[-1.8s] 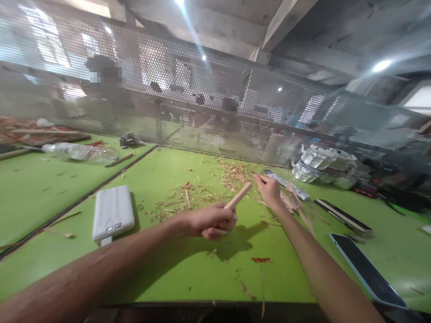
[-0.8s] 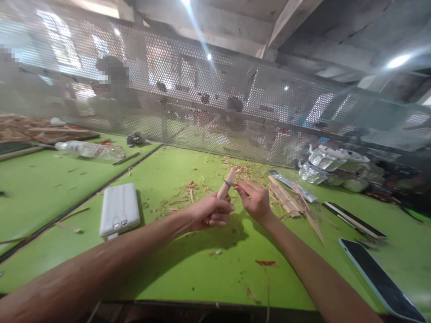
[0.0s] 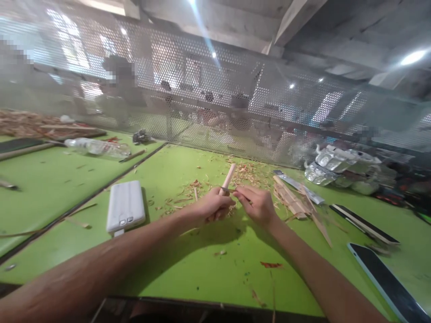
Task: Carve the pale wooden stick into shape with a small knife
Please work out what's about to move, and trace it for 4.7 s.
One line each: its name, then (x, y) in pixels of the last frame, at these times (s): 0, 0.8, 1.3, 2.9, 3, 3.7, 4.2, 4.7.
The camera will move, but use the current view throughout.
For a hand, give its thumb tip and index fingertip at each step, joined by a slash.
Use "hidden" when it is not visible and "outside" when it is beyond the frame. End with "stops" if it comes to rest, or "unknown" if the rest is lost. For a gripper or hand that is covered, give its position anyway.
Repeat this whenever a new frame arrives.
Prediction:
pale wooden stick: (226, 183) (235, 194) (229, 186) (226, 188) (228, 188) (227, 194) (230, 192) (225, 186)
small carving knife: (232, 191) (267, 174) (231, 191) (235, 187) (237, 184) (242, 181) (255, 179) (233, 191)
left hand: (237, 203)/(229, 202) (243, 218)/(233, 209) (239, 208)/(233, 198) (237, 206)/(231, 194) (237, 206)/(232, 195) (237, 212)/(231, 202) (240, 209)/(233, 199) (238, 205)/(228, 193)
right hand: (235, 192)/(232, 195) (264, 172)/(260, 179) (234, 192)/(232, 194) (239, 189)/(237, 188) (239, 188)/(237, 187) (245, 181)/(243, 183) (252, 179)/(247, 181) (234, 194)/(231, 195)

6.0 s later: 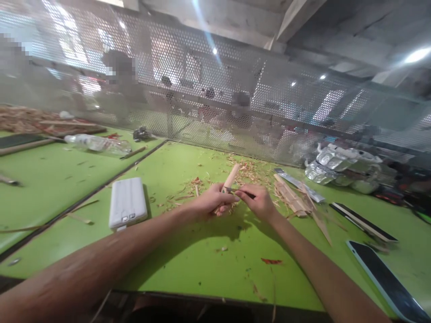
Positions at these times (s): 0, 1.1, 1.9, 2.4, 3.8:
pale wooden stick: (228, 183) (224, 176) (239, 194) (231, 185) (219, 175)
small carving knife: (238, 190) (252, 180) (260, 175) (261, 180) (226, 183)
left hand: (242, 200)/(234, 196) (226, 179)/(225, 174) (239, 207)/(232, 210) (240, 199)/(228, 205) (220, 194)/(219, 193)
right hand: (235, 192)/(235, 198) (250, 177)/(249, 186) (254, 175)/(251, 184) (249, 179)/(256, 190) (232, 183)/(231, 187)

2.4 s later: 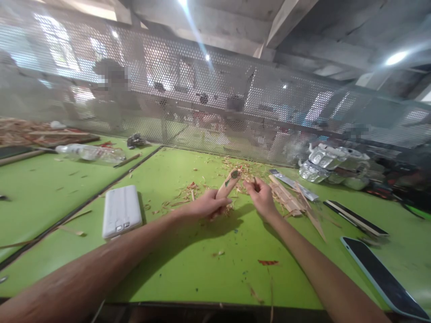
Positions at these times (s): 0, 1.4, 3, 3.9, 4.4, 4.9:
pale wooden stick: (226, 188) (215, 178) (218, 179) (222, 183) (216, 182) (214, 180)
small carving knife: (255, 182) (222, 187) hidden (227, 188) (222, 182) (223, 169)
left hand: (235, 201)/(224, 208) (216, 197)/(214, 197) (220, 197)/(218, 195) (233, 199)/(229, 195) (223, 198)/(219, 192) (220, 195)/(217, 186)
right hand: (244, 181)/(251, 192) (228, 186)/(227, 190) unknown

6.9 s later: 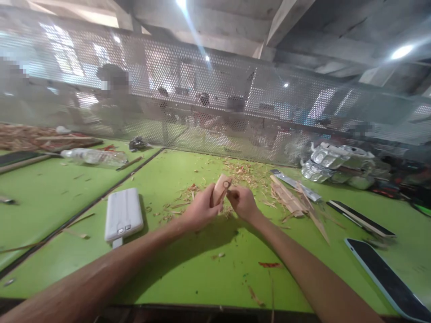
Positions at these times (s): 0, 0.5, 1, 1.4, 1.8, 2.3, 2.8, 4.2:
small carving knife: (228, 191) (227, 194) (232, 193) (243, 186) (236, 188) stops
left hand: (222, 204)/(220, 198) (224, 204)/(225, 196) (220, 210)/(224, 204) (217, 205)/(217, 201) (214, 204)/(211, 202) (215, 205)/(214, 203) (217, 205)/(216, 201) (216, 202)/(212, 199)
right hand: (225, 192)/(232, 202) (221, 196)/(231, 205) (224, 196)/(238, 207) (231, 182)/(239, 199) (226, 193)/(229, 200) (227, 193)/(233, 201) (232, 195)/(242, 202) (227, 192)/(227, 192)

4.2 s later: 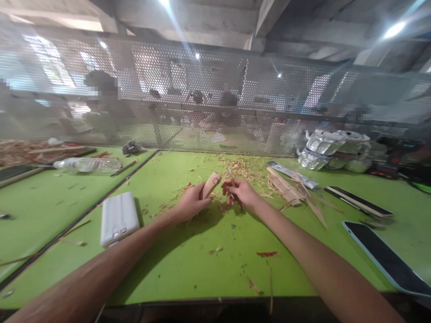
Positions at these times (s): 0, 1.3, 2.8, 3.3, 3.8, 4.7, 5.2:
small carving knife: (230, 186) (220, 188) stops
right hand: (223, 188)/(223, 187) (212, 195)/(219, 195) (213, 193)/(216, 195) (215, 195)/(215, 196) (212, 194)/(217, 197) (210, 191)/(215, 193) (211, 192)/(215, 194)

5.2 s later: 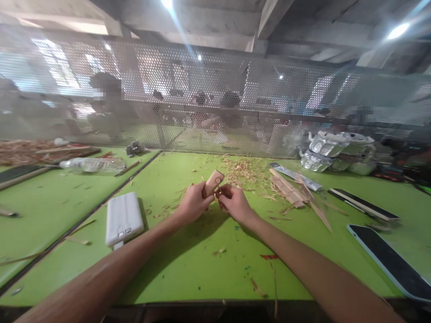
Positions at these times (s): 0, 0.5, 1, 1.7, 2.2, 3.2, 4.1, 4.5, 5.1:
small carving knife: (220, 189) (222, 191) (221, 188) (221, 189) (223, 186) (226, 182) (223, 189) (224, 187) (222, 191)

